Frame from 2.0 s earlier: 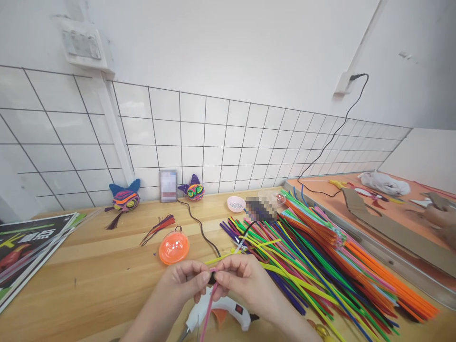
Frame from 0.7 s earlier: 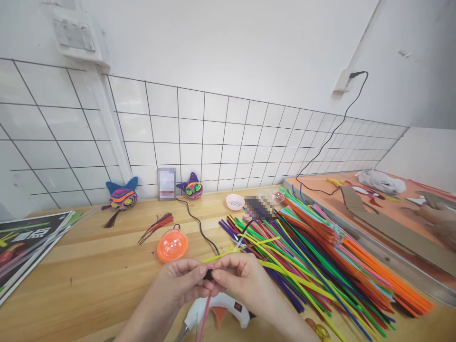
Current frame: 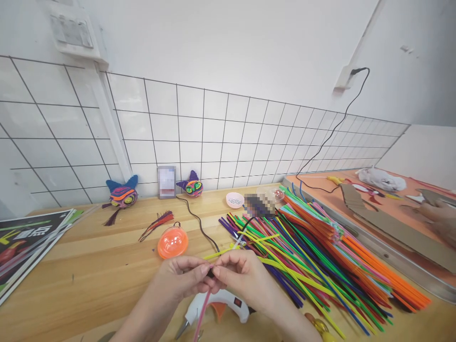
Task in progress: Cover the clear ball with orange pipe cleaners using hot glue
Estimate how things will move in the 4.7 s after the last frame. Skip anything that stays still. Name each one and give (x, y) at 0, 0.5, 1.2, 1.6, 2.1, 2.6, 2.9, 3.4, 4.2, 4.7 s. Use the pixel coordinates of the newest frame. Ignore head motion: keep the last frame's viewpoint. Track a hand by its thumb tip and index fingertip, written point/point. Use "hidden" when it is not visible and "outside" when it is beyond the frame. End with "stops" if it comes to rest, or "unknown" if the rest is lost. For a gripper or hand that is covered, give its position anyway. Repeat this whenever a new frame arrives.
pink pipe cleaner: (204, 307) (207, 303) (203, 303) (204, 302) (208, 301) (208, 304) (207, 306) (201, 297) (176, 289) (173, 302)
small black pipe cleaner coil: (210, 273) (208, 272) (209, 270) (210, 271) (211, 272) (210, 271) (208, 271) (198, 259) (165, 241) (178, 251)
white hot glue gun: (215, 299) (215, 299) (215, 299) (215, 299) (215, 299) (215, 299) (215, 299) (213, 294) (216, 256) (236, 229)
left hand: (217, 266)/(216, 273) (212, 263)/(210, 274) (212, 260)/(208, 275) (211, 262)/(208, 275) (211, 262)/(210, 273) (215, 263)/(210, 270) (213, 262)/(210, 270) (201, 252)/(199, 255) (167, 231)/(165, 240) (187, 242)/(179, 250)
right hand: (210, 269)/(210, 278) (212, 267)/(208, 273) (211, 272)/(210, 265) (210, 271)/(210, 264) (210, 271)/(211, 263) (210, 274)/(211, 261) (212, 274)/(210, 260) (223, 293)/(227, 295) (220, 272)/(222, 265) (231, 238)/(229, 238)

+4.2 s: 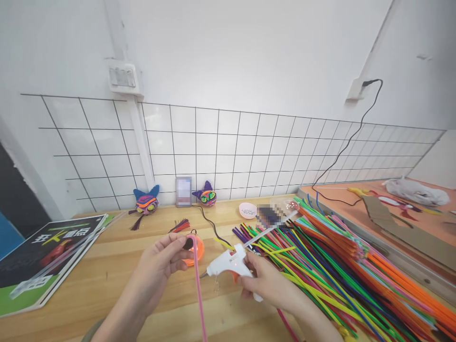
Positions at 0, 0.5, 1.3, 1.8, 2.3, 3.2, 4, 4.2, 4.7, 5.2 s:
pink pipe cleaner: (199, 287) (197, 298) (184, 304) (184, 301) (187, 299) (182, 301) stops
small black pipe cleaner coil: (188, 243) (199, 253) (192, 253) (205, 255) (203, 249) stops
white hot glue gun: (232, 263) (251, 237) (243, 260) (247, 250) stops
left hand: (190, 235)/(188, 243) (207, 246)/(200, 253) (207, 253)/(203, 251) (212, 260)/(208, 247) (206, 252)/(201, 244) (203, 254)/(200, 251) stops
right hand: (236, 279)/(238, 273) (246, 246)/(244, 246) (240, 275)/(230, 267) (243, 264)/(236, 259) (244, 265)/(237, 263) (247, 265)/(240, 264) (247, 264)/(242, 269) (247, 265)/(240, 262) stops

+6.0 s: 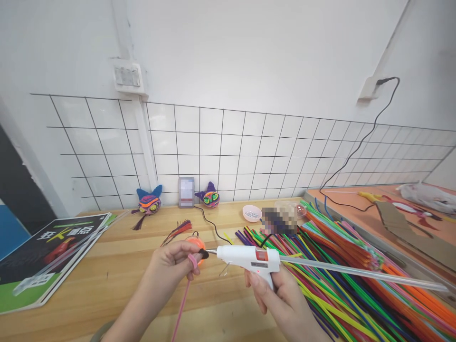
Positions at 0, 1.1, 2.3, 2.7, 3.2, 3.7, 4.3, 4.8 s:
pink pipe cleaner: (183, 302) (184, 302) (219, 311) (221, 313) (228, 296) (247, 301) (244, 303) (244, 303)
small black pipe cleaner coil: (204, 255) (205, 256) (229, 273) (228, 271) (226, 270) (229, 273) (233, 278) (232, 278)
white hot glue gun: (252, 259) (253, 260) (236, 289) stops
left hand: (203, 257)/(202, 254) (205, 258)/(204, 255) (234, 280)/(224, 275) (236, 275)/(225, 273) (234, 270)/(224, 268) (237, 275)/(230, 275) (240, 277)/(234, 280) (241, 278)/(234, 281)
right hand: (252, 274)/(246, 283) (253, 272)/(249, 285) (233, 297)/(228, 293) (233, 287)/(229, 291) (242, 270)/(236, 274) (243, 270)/(237, 277) (244, 272)/(239, 278) (243, 273)/(238, 280)

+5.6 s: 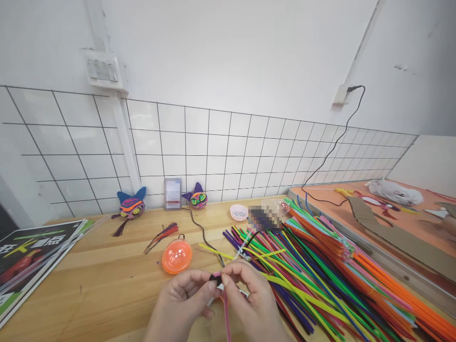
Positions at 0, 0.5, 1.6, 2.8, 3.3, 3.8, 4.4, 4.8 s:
left hand: (222, 281)/(218, 283) (222, 281)/(217, 286) (222, 281)/(220, 283) (218, 279)/(218, 283) (220, 283)/(218, 282) (219, 277)/(215, 285) (215, 273)/(213, 283) (216, 272)/(215, 281)
right hand: (226, 275)/(222, 283) (226, 275)/(221, 284) (226, 276)/(221, 284) (223, 278)/(217, 287) (224, 277)/(217, 285) (223, 278)/(215, 287) (215, 277)/(211, 295) (217, 276)/(211, 293)

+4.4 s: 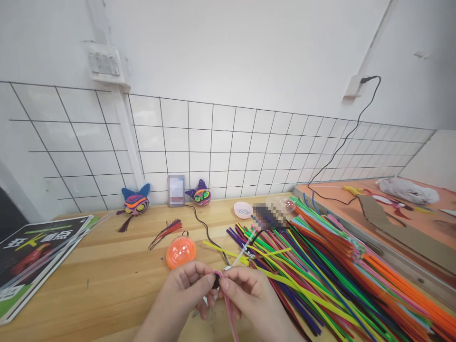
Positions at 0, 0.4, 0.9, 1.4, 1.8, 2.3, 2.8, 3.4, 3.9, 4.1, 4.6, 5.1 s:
pink pipe cleaner: (229, 306) (226, 304) (229, 308) (227, 309) (224, 309) (224, 311) (222, 309) (222, 313) (218, 311) stops
small black pipe cleaner coil: (216, 281) (217, 280) (218, 280) (216, 283) (214, 280) (214, 280) (216, 282) (213, 286) (211, 282) (212, 282) (212, 284) (206, 281)
left hand: (220, 272)/(218, 282) (221, 271)/(220, 280) (221, 273)/(220, 286) (221, 274)/(222, 282) (219, 270)/(217, 278) (218, 271)/(217, 280) (219, 273)/(220, 283) (219, 272)/(216, 288) (215, 268)/(212, 284) (217, 269)/(215, 286) (218, 270)/(215, 286) (213, 266)/(209, 281)
right hand: (220, 276)/(216, 294) (221, 275)/(216, 291) (221, 273)/(220, 292) (218, 277)/(218, 296) (217, 282)/(215, 287) (218, 280)/(214, 287) (217, 282)/(217, 293) (213, 282)/(216, 297) (211, 284)/(211, 296) (211, 282)/(213, 298) (211, 286)/(210, 298) (211, 285)/(210, 301)

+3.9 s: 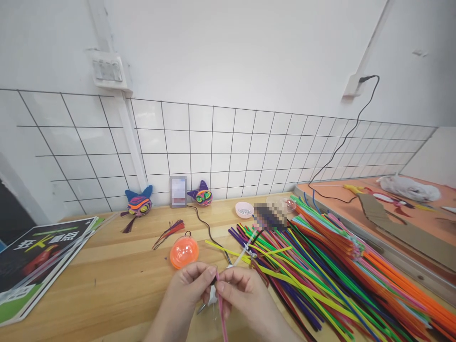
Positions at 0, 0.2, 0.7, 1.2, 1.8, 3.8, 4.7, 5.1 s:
pink pipe cleaner: (221, 307) (222, 308) (223, 309) (222, 308) (186, 303) (167, 317) (189, 328) (198, 330)
small black pipe cleaner coil: (214, 280) (215, 280) (215, 282) (210, 279) hidden hidden (187, 291) (195, 296)
red-handled scissors: hidden hidden hidden hidden hidden (291, 281) (237, 305) (236, 302)
left hand: (217, 266)/(215, 282) (219, 267)/(218, 283) (220, 269)/(218, 283) (215, 264)/(212, 278) (176, 243)/(174, 251) (177, 255)/(168, 268) (202, 278)/(194, 287) (209, 287)/(202, 294)
right hand: (214, 281)/(214, 293) (214, 279)/(216, 295) (214, 283)/(214, 295) (214, 282)/(213, 298) (237, 269)/(239, 277) (280, 292)/(279, 291) outside/(234, 330) outside/(242, 325)

